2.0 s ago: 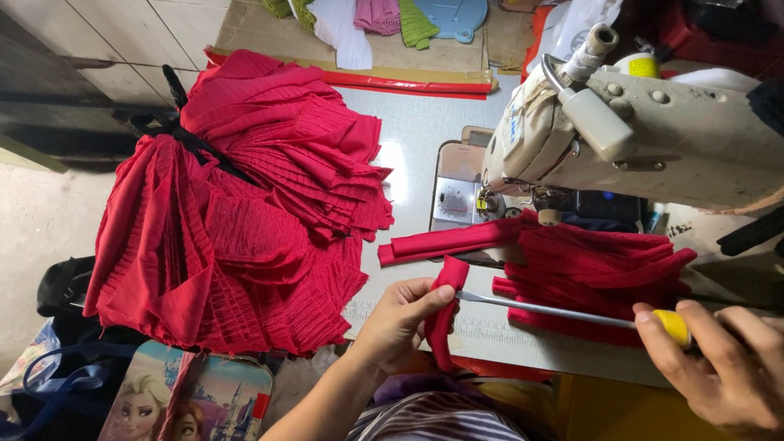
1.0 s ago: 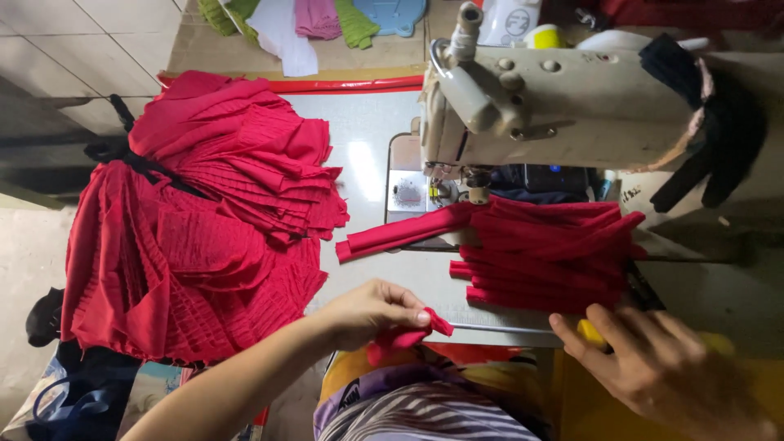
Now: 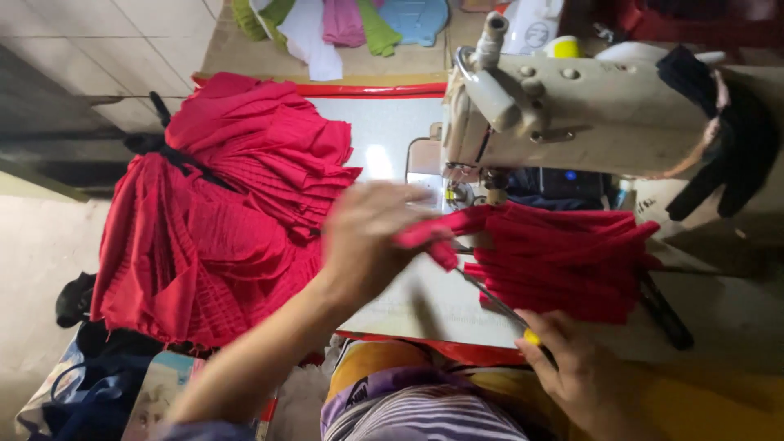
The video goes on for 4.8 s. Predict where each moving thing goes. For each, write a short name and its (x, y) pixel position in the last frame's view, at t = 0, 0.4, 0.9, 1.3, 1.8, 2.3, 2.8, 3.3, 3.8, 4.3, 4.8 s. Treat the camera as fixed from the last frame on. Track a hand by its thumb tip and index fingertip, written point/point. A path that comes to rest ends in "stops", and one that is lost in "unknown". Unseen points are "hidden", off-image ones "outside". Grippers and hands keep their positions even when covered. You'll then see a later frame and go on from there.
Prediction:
yellow and black screwdriver: (527, 331) (456, 333) (441, 320) (431, 309) (430, 321) (436, 320) (502, 324) (702, 325) (690, 268) (570, 328) (572, 306)
red fabric strip: (429, 238) (381, 220) (377, 224) (371, 229) (359, 234) (370, 234) (438, 292) (620, 335) hidden hidden hidden
red fabric strip: (466, 219) (466, 219) (466, 219) (466, 219) (466, 219) (466, 219) (466, 219) (466, 219) (429, 227) (376, 302) (368, 292)
left hand: (425, 243)/(428, 246) (368, 214)/(402, 229) (363, 215)/(410, 238) (384, 249)/(400, 227) (375, 240)/(383, 218) (381, 247)/(412, 270) (413, 302)/(408, 316) (440, 340)/(422, 359) (447, 226)/(440, 229) (395, 281)/(404, 244) (394, 277)/(401, 273)
right hand: (519, 346)/(517, 312) (462, 372)/(477, 309) (449, 346)/(450, 309) (440, 334)/(439, 294) (446, 340)/(435, 305) (451, 339)/(441, 304) (471, 367)/(475, 336) (609, 342)/(643, 313) (624, 286)/(675, 261) (565, 352)/(571, 314) (563, 319)/(585, 286)

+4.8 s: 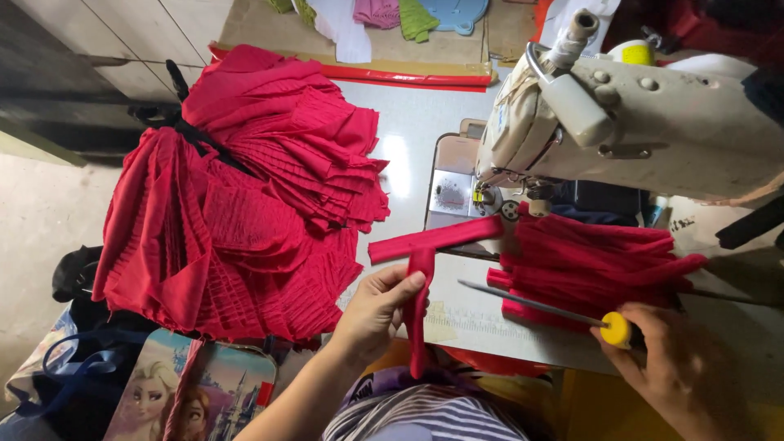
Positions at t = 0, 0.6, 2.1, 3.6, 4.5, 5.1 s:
yellow and black screwdriver: (608, 326) (589, 312) (582, 321) (485, 327) (512, 351) (499, 364)
red fabric strip: (416, 306) (411, 306) (464, 323) (396, 121) (394, 88) (405, 238)
left hand: (421, 280)/(427, 275) (419, 280)/(420, 295) (491, 315)/(487, 314) (454, 270)/(477, 291) (402, 72)/(379, 75) (381, 191)/(391, 218)
right hand: (595, 338)/(625, 307) (578, 322)/(582, 300) (577, 340)/(573, 311) (491, 362)/(492, 313) (514, 379)/(513, 338) (513, 390)/(505, 352)

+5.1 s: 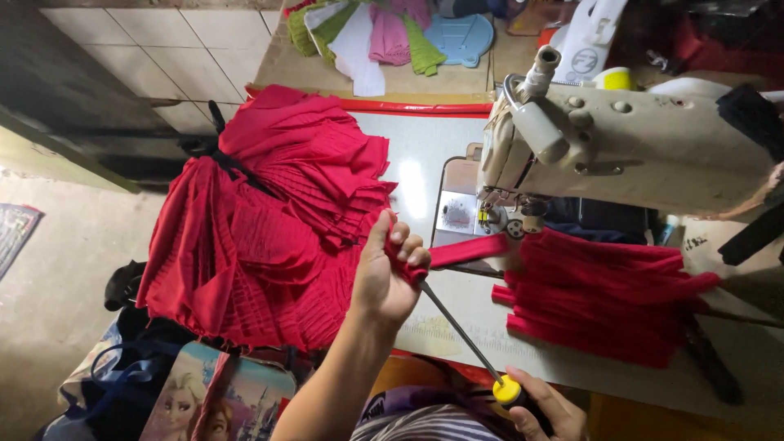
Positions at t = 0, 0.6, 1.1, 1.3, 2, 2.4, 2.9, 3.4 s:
yellow and black screwdriver: (502, 383) (497, 385) (488, 381) (483, 381) (486, 345) (490, 401) (550, 345) (501, 316)
red fabric strip: (402, 255) (401, 257) (402, 250) (401, 253) (464, 309) (388, 285) (432, 310) (441, 323)
left hand: (384, 213)/(392, 237) (403, 247)/(420, 237) (413, 250)/(439, 280) (414, 263)/(433, 283) (464, 304)/(482, 325) (380, 263)/(402, 264) (431, 315)/(452, 318) (447, 331)/(441, 341)
right hand: (515, 409)/(509, 372) (513, 407)/(501, 369) (503, 401)/(492, 367) (497, 399)/(484, 368) (502, 365)/(498, 329) (483, 430)/(488, 399) (491, 341)/(510, 345) (460, 324)/(480, 321)

